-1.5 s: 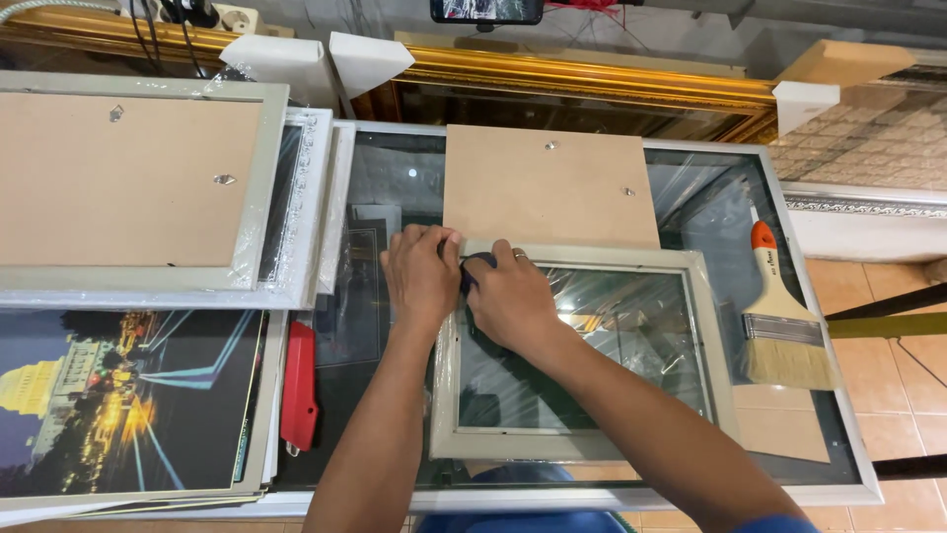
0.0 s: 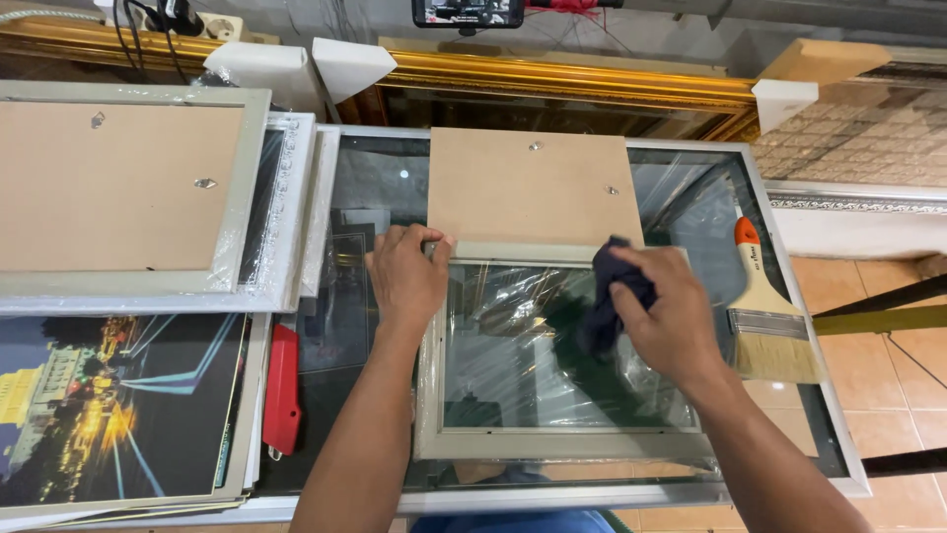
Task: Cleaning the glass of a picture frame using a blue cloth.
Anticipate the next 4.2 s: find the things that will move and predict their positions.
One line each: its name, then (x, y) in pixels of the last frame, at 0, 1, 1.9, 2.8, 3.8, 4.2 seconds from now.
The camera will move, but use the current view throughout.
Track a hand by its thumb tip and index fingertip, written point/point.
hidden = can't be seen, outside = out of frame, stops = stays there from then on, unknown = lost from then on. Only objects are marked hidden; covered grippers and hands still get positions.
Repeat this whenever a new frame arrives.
dark blue cloth: (614, 290) (626, 299) (582, 294) (576, 288) (572, 331) (481, 289)
left hand: (448, 243)/(438, 244) (450, 243)/(441, 244) (450, 244)/(439, 245) (508, 270)/(499, 259) (563, 311)/(583, 267) (480, 274)/(478, 267)
right hand: (614, 289)/(615, 251) (622, 311)/(643, 282) (583, 312)/(598, 286) (560, 307)/(583, 256) (584, 342)/(578, 314) (616, 302)/(623, 275)

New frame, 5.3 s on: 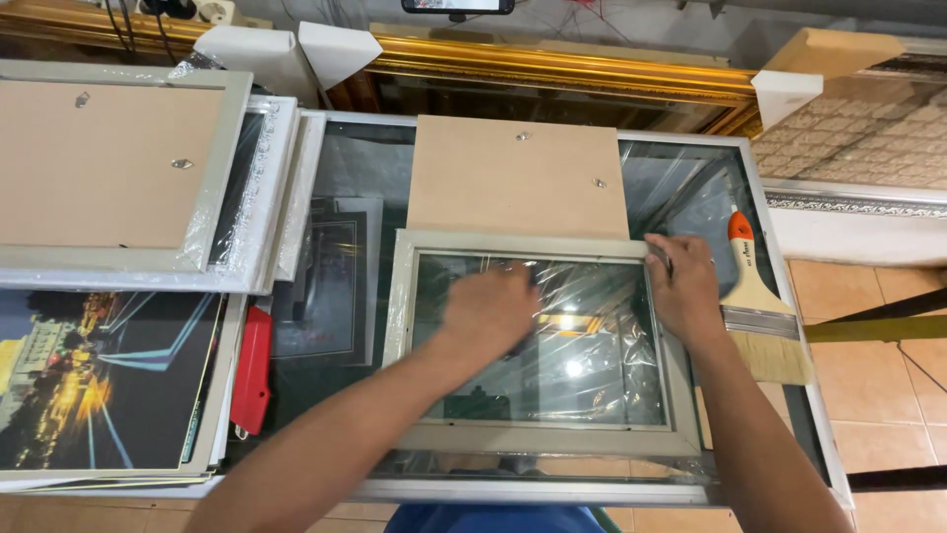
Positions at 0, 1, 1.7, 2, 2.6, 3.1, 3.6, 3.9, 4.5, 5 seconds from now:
dark blue cloth: (512, 329) (459, 338) (558, 380) (470, 333) (516, 352) (629, 397) (456, 374) (596, 367) (458, 320) (505, 313)
left hand: (535, 291)/(510, 290) (463, 311)/(437, 306) (576, 331)/(560, 330) (477, 324)/(456, 322) (515, 372)/(508, 349) (621, 391)/(622, 392) (435, 369)/(447, 375) (583, 359)/(597, 359) (440, 290)/(438, 278) (647, 282)/(651, 259)

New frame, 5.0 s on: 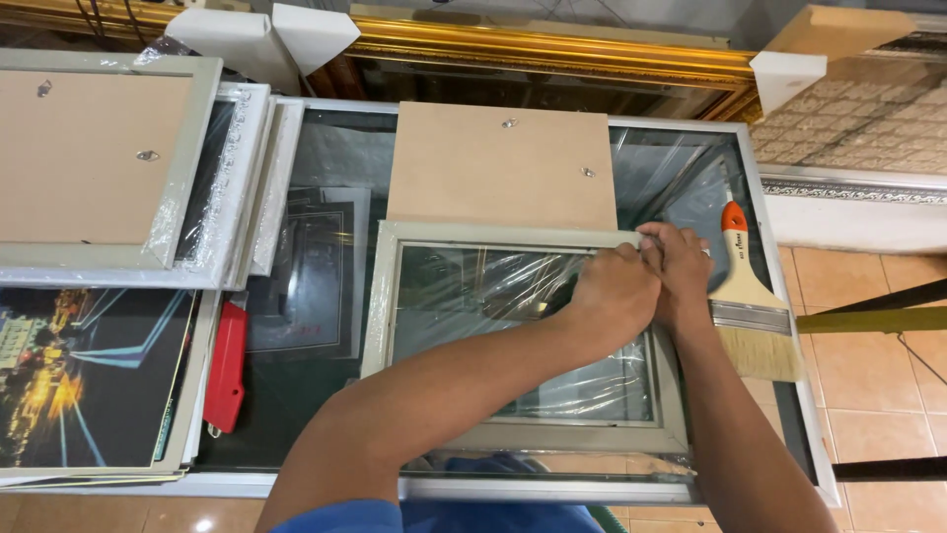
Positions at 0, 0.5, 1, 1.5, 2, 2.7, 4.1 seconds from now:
dark blue cloth: (489, 308) (543, 301) (607, 293) (626, 292) (480, 279) (547, 279) (415, 265)
left hand: (637, 275)/(641, 251) (642, 315)/(633, 326) (613, 294)/(595, 249) (440, 199)/(447, 196) (408, 222)/(405, 223) stops
right hand: (644, 247)/(641, 232) (648, 245)/(642, 231) (674, 240)/(668, 207) (614, 298)/(627, 254) (474, 308)/(486, 269) (540, 292)/(536, 250) (418, 286)/(415, 250)

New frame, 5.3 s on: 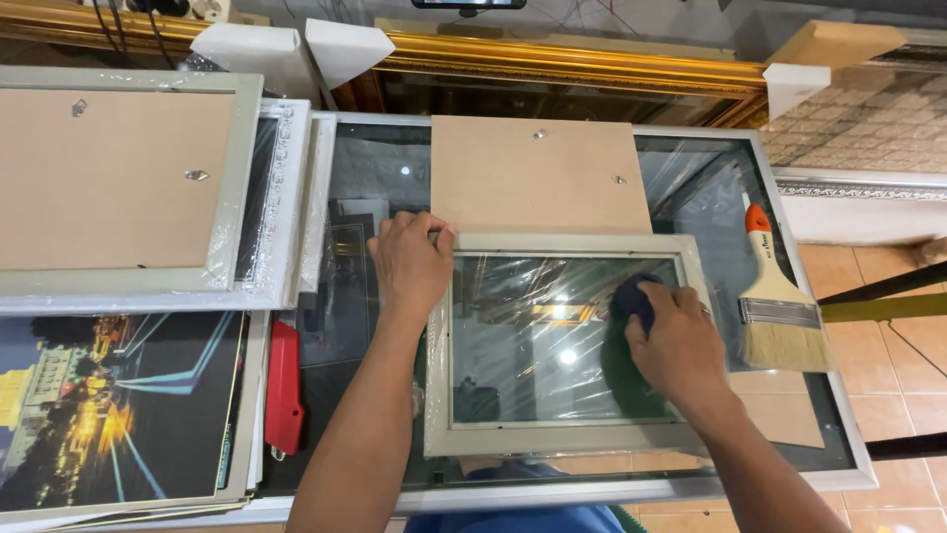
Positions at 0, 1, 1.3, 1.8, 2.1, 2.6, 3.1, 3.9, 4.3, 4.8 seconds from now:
dark blue cloth: (633, 299) (510, 287) (549, 273) (639, 321) (466, 304) (606, 316) (478, 345) (459, 362) (632, 297) (591, 279)
right hand: (635, 324)/(645, 289) (509, 313)/(509, 280) (556, 297)/(559, 270) (639, 350)/(649, 311) (470, 340)/(466, 296) (604, 345)/(612, 303) (507, 375)/(469, 347) (486, 377)/(453, 372) (633, 321)/(638, 281) (597, 304)/(598, 271)

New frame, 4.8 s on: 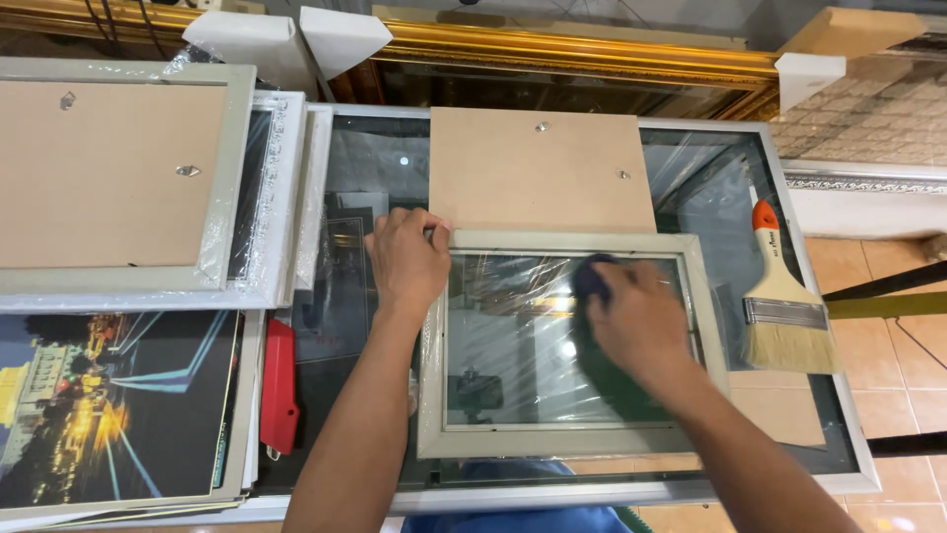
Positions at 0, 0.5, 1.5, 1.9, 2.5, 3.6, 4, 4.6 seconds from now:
dark blue cloth: (593, 280) (461, 267) (462, 313) (598, 336) (564, 281) (553, 331) (541, 331) (604, 316)
right hand: (599, 305)/(600, 271) (466, 289)/(462, 257) (474, 341)/(457, 310) (612, 365)/(593, 331) (567, 297)/(575, 276) (562, 363)/(548, 321) (533, 367)/(547, 306) (603, 343)/(609, 305)

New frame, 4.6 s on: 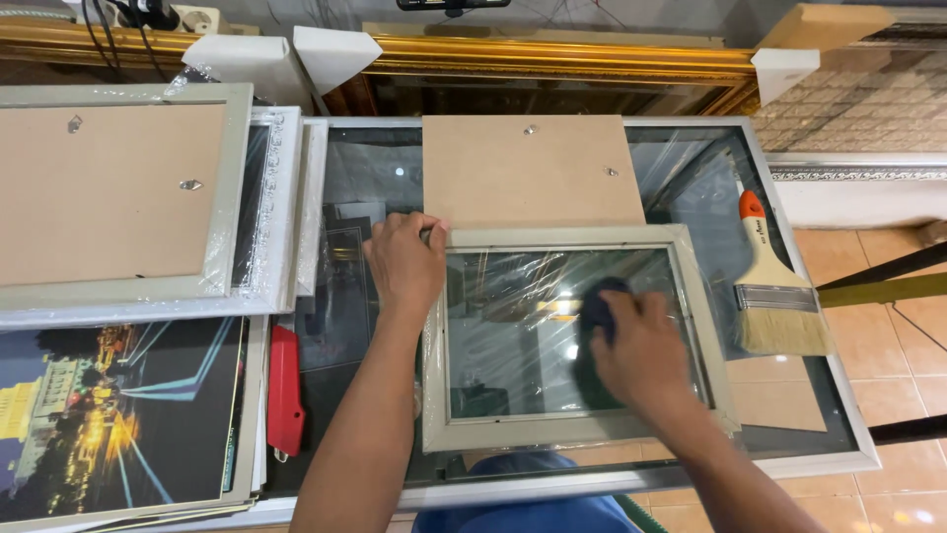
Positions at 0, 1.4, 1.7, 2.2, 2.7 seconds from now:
dark blue cloth: (601, 309) (637, 269) (464, 271) (660, 313) (477, 369)
right hand: (602, 336)/(606, 299) (638, 292)/(643, 262) (471, 295)/(464, 267) (664, 327)/(653, 297) (508, 397)/(475, 375)

